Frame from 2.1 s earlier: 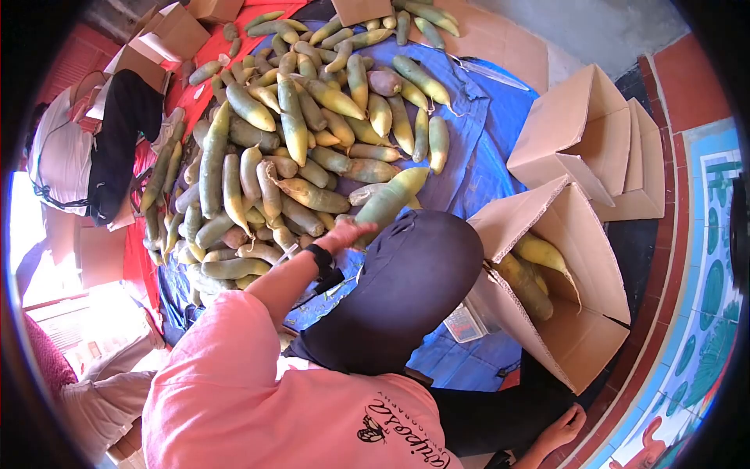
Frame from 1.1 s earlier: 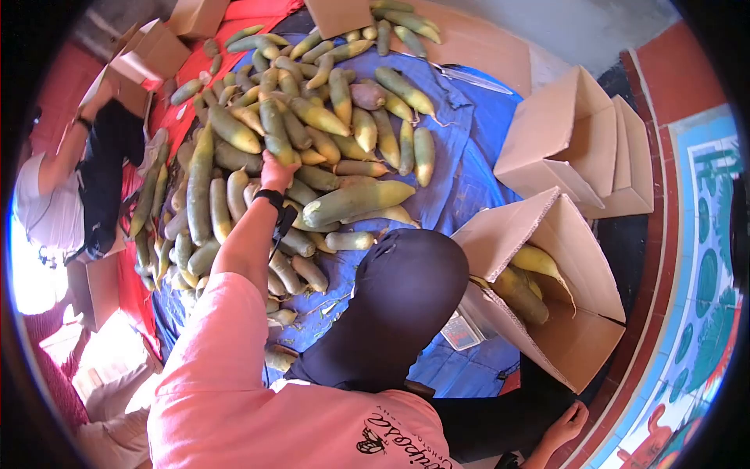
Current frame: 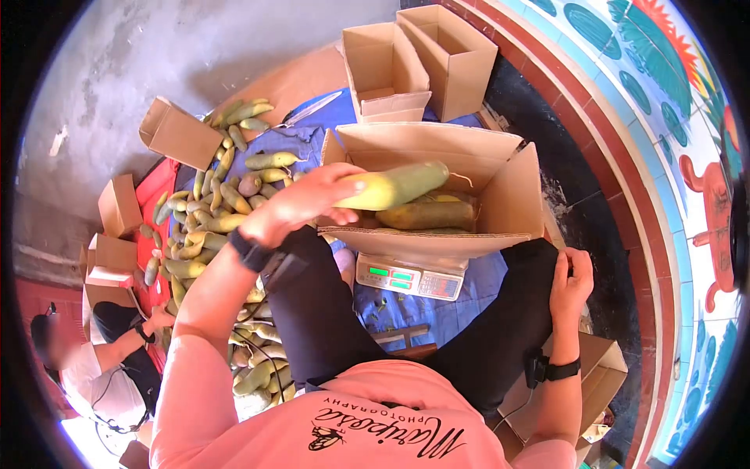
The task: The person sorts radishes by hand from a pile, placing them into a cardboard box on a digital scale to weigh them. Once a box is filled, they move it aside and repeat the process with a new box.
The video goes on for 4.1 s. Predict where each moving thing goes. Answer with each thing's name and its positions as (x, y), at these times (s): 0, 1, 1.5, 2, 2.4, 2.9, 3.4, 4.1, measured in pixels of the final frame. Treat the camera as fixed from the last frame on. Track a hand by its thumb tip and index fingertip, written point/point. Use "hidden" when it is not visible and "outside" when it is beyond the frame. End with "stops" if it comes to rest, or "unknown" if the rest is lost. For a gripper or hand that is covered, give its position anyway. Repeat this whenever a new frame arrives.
yellow-tipped green radish: (393, 186) (427, 191) stops
short brownish-green radish: (211, 299) (211, 299) (211, 299) (211, 299) (205, 298) (218, 297) (198, 269) (455, 196)
left hand: (366, 182)/(371, 181) (256, 239)/(256, 234) (267, 292)/(257, 287) (230, 302)/(217, 288) (227, 301)/(222, 289) (243, 311)/(223, 297) (189, 276)/(179, 271) (417, 165)/(409, 153)

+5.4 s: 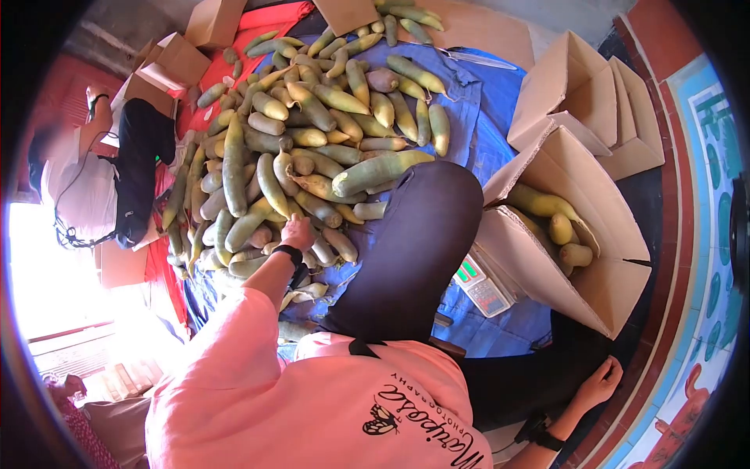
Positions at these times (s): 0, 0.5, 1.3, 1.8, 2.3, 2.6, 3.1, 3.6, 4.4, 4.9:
curved yellow-green radish with long root: (271, 184) (271, 184) (266, 178) (392, 120) (639, 180) (611, 213) (542, 218) (529, 205) stops
left hand: (310, 236)/(308, 222) (286, 234)/(286, 235) (278, 188)/(282, 202) (324, 143)/(326, 167) (596, 162)/(574, 171) (610, 200)/(592, 198) (574, 218)/(568, 212) (524, 191)/(527, 182) (498, 203)/(496, 189) (372, 145)/(379, 149)

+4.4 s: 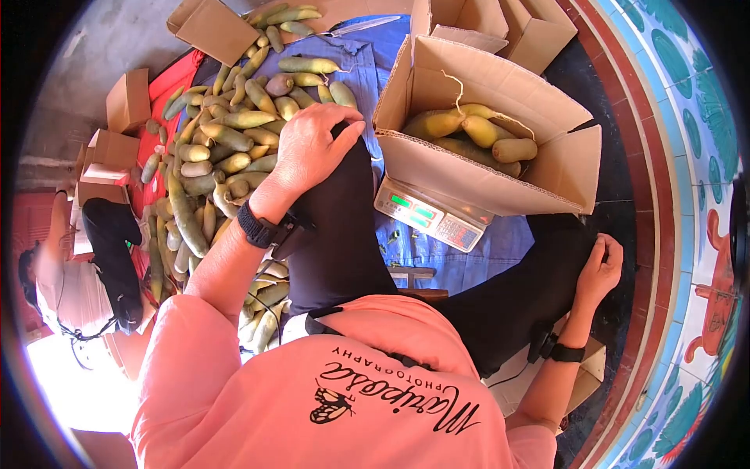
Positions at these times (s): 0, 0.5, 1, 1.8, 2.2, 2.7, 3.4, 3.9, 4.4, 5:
long thick green radish with yellow tip: hidden hidden hidden hidden hidden hidden (303, 178) (253, 181) (225, 209) (220, 204)
left hand: (359, 127)/(355, 118) (258, 140)/(269, 141) (251, 188)/(245, 185) (233, 175)/(221, 165) (250, 191)/(238, 182) (305, 214)/(300, 205) (308, 195)/(286, 184) (271, 192)/(253, 185) (226, 205)/(205, 189) (329, 189)/(306, 173)

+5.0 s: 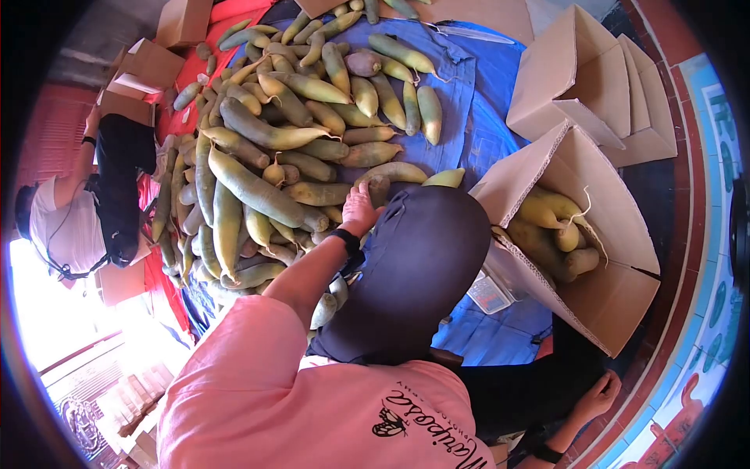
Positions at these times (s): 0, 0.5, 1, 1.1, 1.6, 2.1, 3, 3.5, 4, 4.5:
large pale green radish: (443, 181) (443, 181) (440, 183) (439, 183) (408, 162) (393, 137) hidden hidden hidden hidden
small dark green radish: (376, 191) (349, 183) (338, 198) (338, 198) (338, 198) hidden hidden hidden hidden hidden
left hand: (384, 209)/(364, 180) (357, 197)/(343, 169) (377, 200)/(377, 189) (385, 200)/(385, 187) (380, 190)/(372, 172) (379, 179)/(389, 159) (432, 189)/(442, 174) (389, 129)/(400, 129) (473, 195)/(480, 162) (476, 180)/(476, 156)

